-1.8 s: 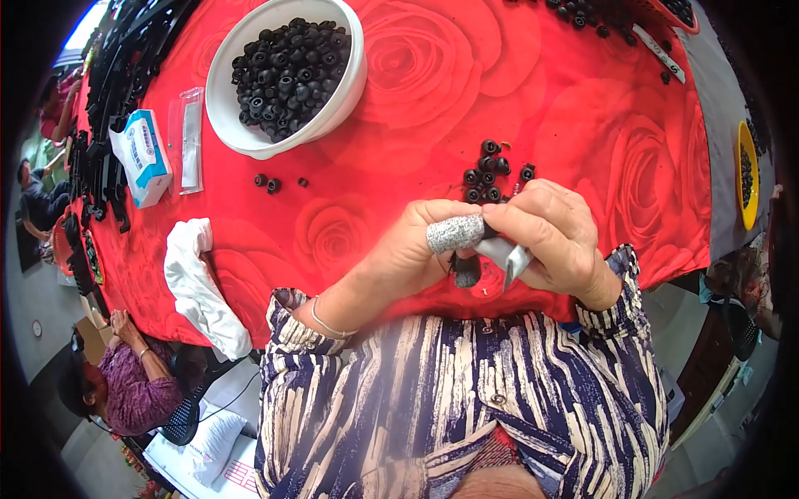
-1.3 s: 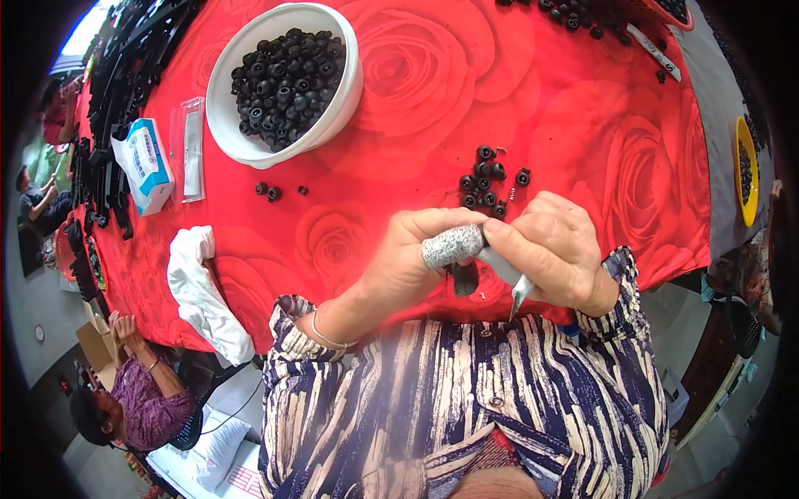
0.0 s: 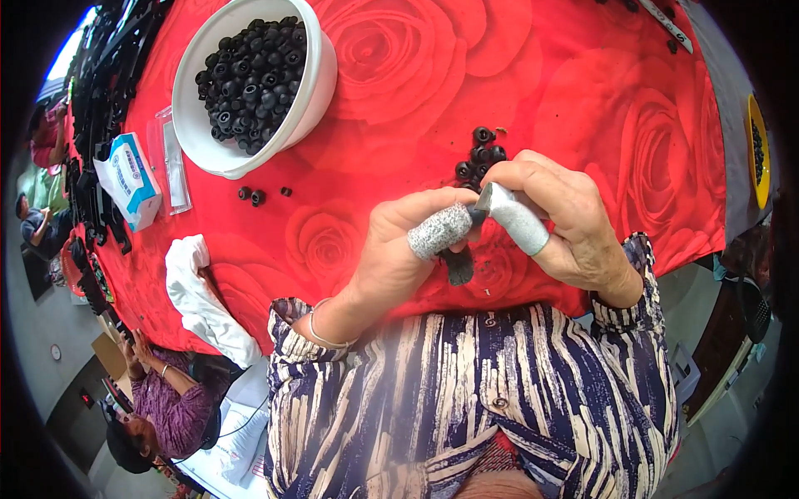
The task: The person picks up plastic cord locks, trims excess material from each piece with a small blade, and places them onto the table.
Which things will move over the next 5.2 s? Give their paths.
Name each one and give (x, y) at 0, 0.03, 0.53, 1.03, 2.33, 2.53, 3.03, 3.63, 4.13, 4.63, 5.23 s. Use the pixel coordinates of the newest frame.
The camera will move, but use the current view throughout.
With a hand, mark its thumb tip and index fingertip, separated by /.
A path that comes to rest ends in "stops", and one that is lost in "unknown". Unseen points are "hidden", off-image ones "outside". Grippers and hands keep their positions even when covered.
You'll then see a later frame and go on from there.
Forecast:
small metal blade with wrapped handle: (488, 200) (488, 200) (488, 202) (503, 220) (577, 213) (566, 218) (543, 216) (522, 213) (538, 214) (541, 242) (549, 288)
black plastic cord lock: (464, 171) (464, 171) (464, 171) (464, 171) (464, 171) (464, 171) (447, 150) (493, 197) (497, 222) (500, 230) (499, 238)
left hand: (447, 225)/(473, 195) (446, 225)/(473, 195) (449, 216)/(472, 196) (458, 202)/(480, 198) (428, 176)/(425, 158) (458, 172)/(451, 151) (443, 158)/(437, 139) (454, 171)/(469, 167) (469, 207)/(491, 204) (468, 229)/(491, 217) (475, 237)/(497, 217)
right hand: (500, 212)/(493, 180) (500, 212)/(493, 180) (499, 215)/(493, 186) (493, 221)/(485, 185) (540, 186)/(560, 153) (531, 194)/(552, 159) (515, 196)/(529, 168) (486, 211)/(491, 171) (488, 241)/(489, 199) (486, 250)/(487, 204) (502, 253)/(502, 220)

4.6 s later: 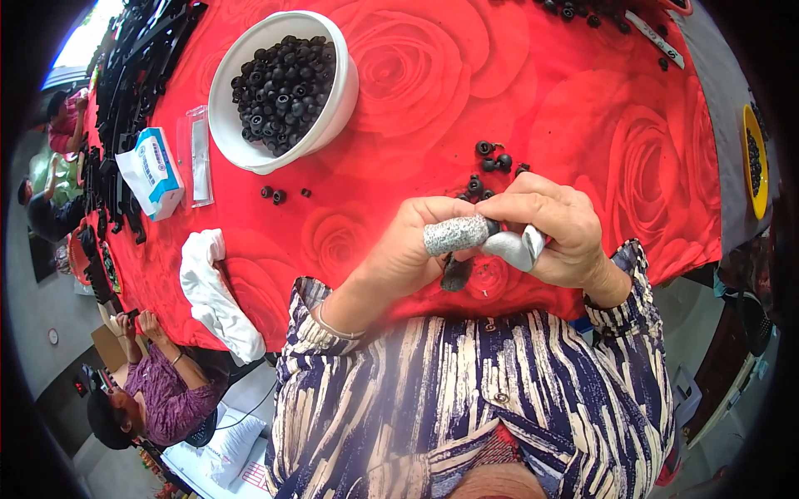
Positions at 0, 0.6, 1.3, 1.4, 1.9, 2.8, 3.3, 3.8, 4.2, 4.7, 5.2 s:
small metal blade with wrapped handle: (532, 245) (539, 284) (530, 199) (513, 198) (496, 205) (482, 225) (499, 215) (506, 265) (553, 209) (556, 209) (514, 216)
black plastic cord lock: (492, 226) (491, 232) (477, 216) (478, 214) (481, 214) (475, 203) (477, 206) (475, 216) hidden hidden hidden
left hand: (467, 231)/(488, 222) (472, 238)/(493, 222) (462, 228)/(485, 209) (464, 229)/(485, 208) (457, 227)/(480, 202) (451, 217)/(471, 198) (454, 216)/(474, 196) (458, 221)/(474, 201) (242, 117)/(207, 95) (456, 209)/(451, 189) (472, 230)/(465, 199)
right hand: (483, 252)/(484, 209) (498, 255)/(496, 221) (520, 237)/(505, 190) (515, 222)/(501, 186) (502, 221)/(492, 191) (491, 229)/(483, 190) (494, 227)/(487, 183) (500, 249)/(493, 224) (522, 202)/(534, 156) (531, 202)/(544, 161) (499, 221)/(495, 189)

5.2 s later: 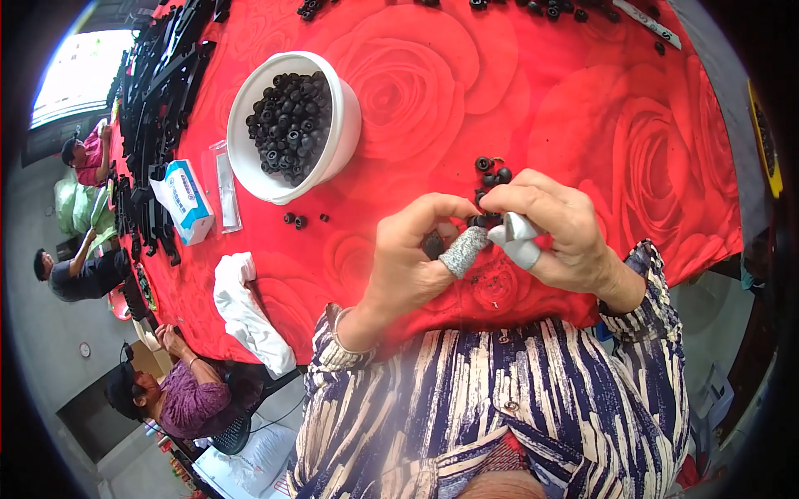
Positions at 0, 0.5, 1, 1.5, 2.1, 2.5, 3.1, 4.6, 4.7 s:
small metal blade with wrapped handle: (516, 227) (522, 220) (516, 215) (516, 265) (535, 275) (529, 282) (532, 295) (493, 221) (494, 222)
black plastic cord lock: (478, 222) (481, 233) (481, 243) (488, 261) (495, 253) (499, 254) (496, 245) (487, 244) (487, 245)
left hand: (479, 243)/(469, 214) (479, 251)/(478, 216) (489, 264)/(482, 227) (476, 270)/(487, 253) (476, 255)/(496, 239) (479, 251)/(498, 237) (481, 251)/(499, 237) (459, 245)/(481, 218) (460, 244)/(482, 217)
right hand: (503, 232)/(492, 203) (495, 236)/(494, 223) (503, 235)/(492, 242) (493, 280)/(471, 241) (499, 261)/(486, 233) (497, 266)/(484, 230) (507, 272)/(497, 240) (502, 231)/(494, 212) (502, 231)/(495, 213)

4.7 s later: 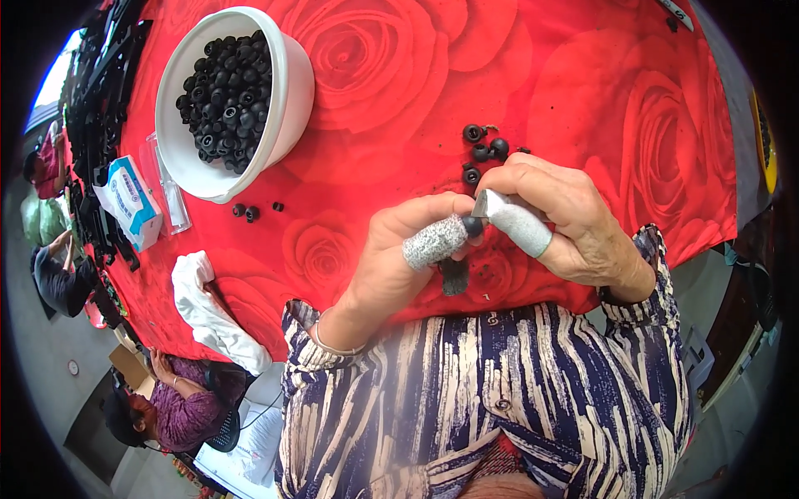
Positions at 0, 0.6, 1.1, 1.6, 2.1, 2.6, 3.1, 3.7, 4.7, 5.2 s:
small metal blade with wrapped handle: (486, 205) (482, 206) (482, 206) (493, 235) (480, 203) (478, 226) (489, 235) (529, 293) (483, 198) (478, 224)
black plastic cord lock: (473, 226) (472, 227) (472, 224) (450, 205) (472, 222) (463, 219) (475, 220) (491, 226) (471, 217) (451, 196)
left hand: (445, 233)/(470, 198) (448, 236)/(469, 206) (449, 233)/(469, 202) (435, 214)/(452, 187) (447, 232)/(465, 197) (438, 223)/(460, 198) (454, 221)/(477, 201) (470, 233)/(493, 213) (443, 226)/(466, 196) (434, 210)/(454, 187)
right hand: (496, 216)/(486, 193) (492, 216)/(482, 197) (495, 216)/(483, 197) (499, 242)/(490, 215) (492, 217)/(485, 189) (493, 243)/(483, 219) (489, 237)/(473, 195) (499, 245)/(499, 229) (495, 211)/(479, 180) (495, 228)/(478, 196)

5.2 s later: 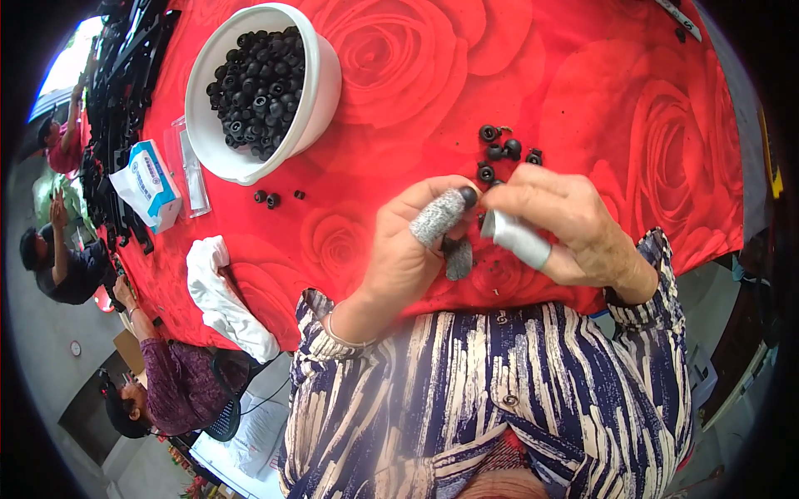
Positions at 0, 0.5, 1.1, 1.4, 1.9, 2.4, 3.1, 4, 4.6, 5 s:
small metal blade with wrapped handle: (491, 225) (555, 235) (559, 215) (543, 217) (520, 232) (526, 247) (539, 301) (498, 207) stops
black plastic cord lock: (467, 196) (427, 189) hidden hidden hidden hidden hidden hidden hidden hidden
black plastic cord lock: (487, 228) (487, 228) (485, 219) (482, 205) (489, 225) (492, 225) (491, 234) (483, 226) stops
left hand: (450, 209)/(470, 188) (410, 207)/(420, 184) (472, 231)/(472, 205) (479, 228)/(476, 200) (467, 230)/(489, 214) (473, 229)/(490, 211) (477, 237)/(499, 223) (462, 231)/(485, 207) stops
right hand: (507, 229)/(492, 197) (514, 230)/(523, 200) (532, 206)/(543, 174) (529, 218)/(529, 189) (498, 239)/(484, 208) (493, 241)/(490, 211) (513, 266)/(506, 239) (507, 221)/(496, 191) stops

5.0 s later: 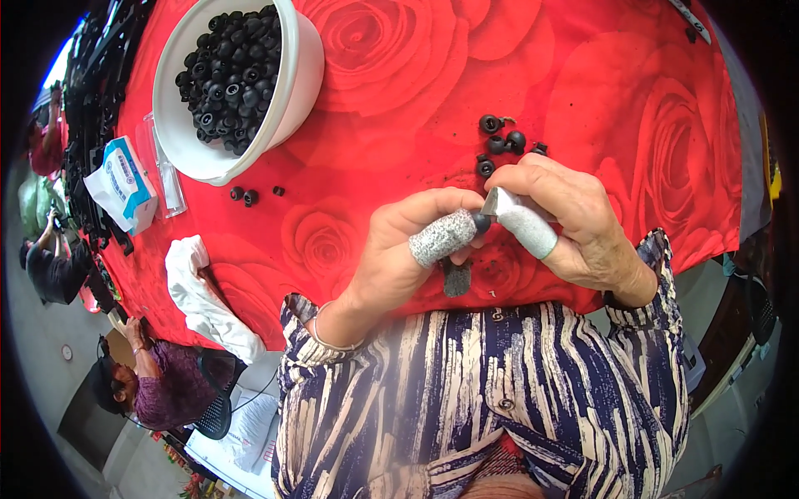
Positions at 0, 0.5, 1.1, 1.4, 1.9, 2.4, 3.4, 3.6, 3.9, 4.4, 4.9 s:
small metal blade with wrapped handle: (494, 202) (491, 202) (491, 210) (501, 248) (493, 201) (491, 200) (519, 257) (519, 264) (548, 273) (598, 232) (586, 236)
black plastic cord lock: (481, 221) (479, 220) (480, 227) (465, 205) (483, 219) (481, 218) (487, 219) (485, 219) (418, 197) hidden hidden
black plastic cord lock: (484, 168) (484, 168) (484, 168) (484, 168) (484, 168) (484, 168) (484, 168) (484, 168) (484, 168) (484, 168) (495, 156)
left hand: (458, 228)/(484, 202) (455, 225)/(479, 197) (456, 227)/(484, 206) (443, 213)/(470, 195) (454, 222)/(484, 198) (453, 222)/(480, 196) (467, 220)/(497, 208) (469, 220)/(498, 211) (398, 209)/(410, 183) (384, 163)/(386, 138) (476, 174)/(485, 148)
right hand: (507, 215)/(498, 185) (506, 215)/(496, 186) (504, 218)/(495, 195) (506, 245)/(497, 212) (509, 216)/(495, 187) (504, 213)/(494, 183) (499, 244)/(498, 215) (504, 242)/(494, 213) (509, 240)/(525, 231) (547, 192)/(573, 173) (542, 204)/(563, 175)

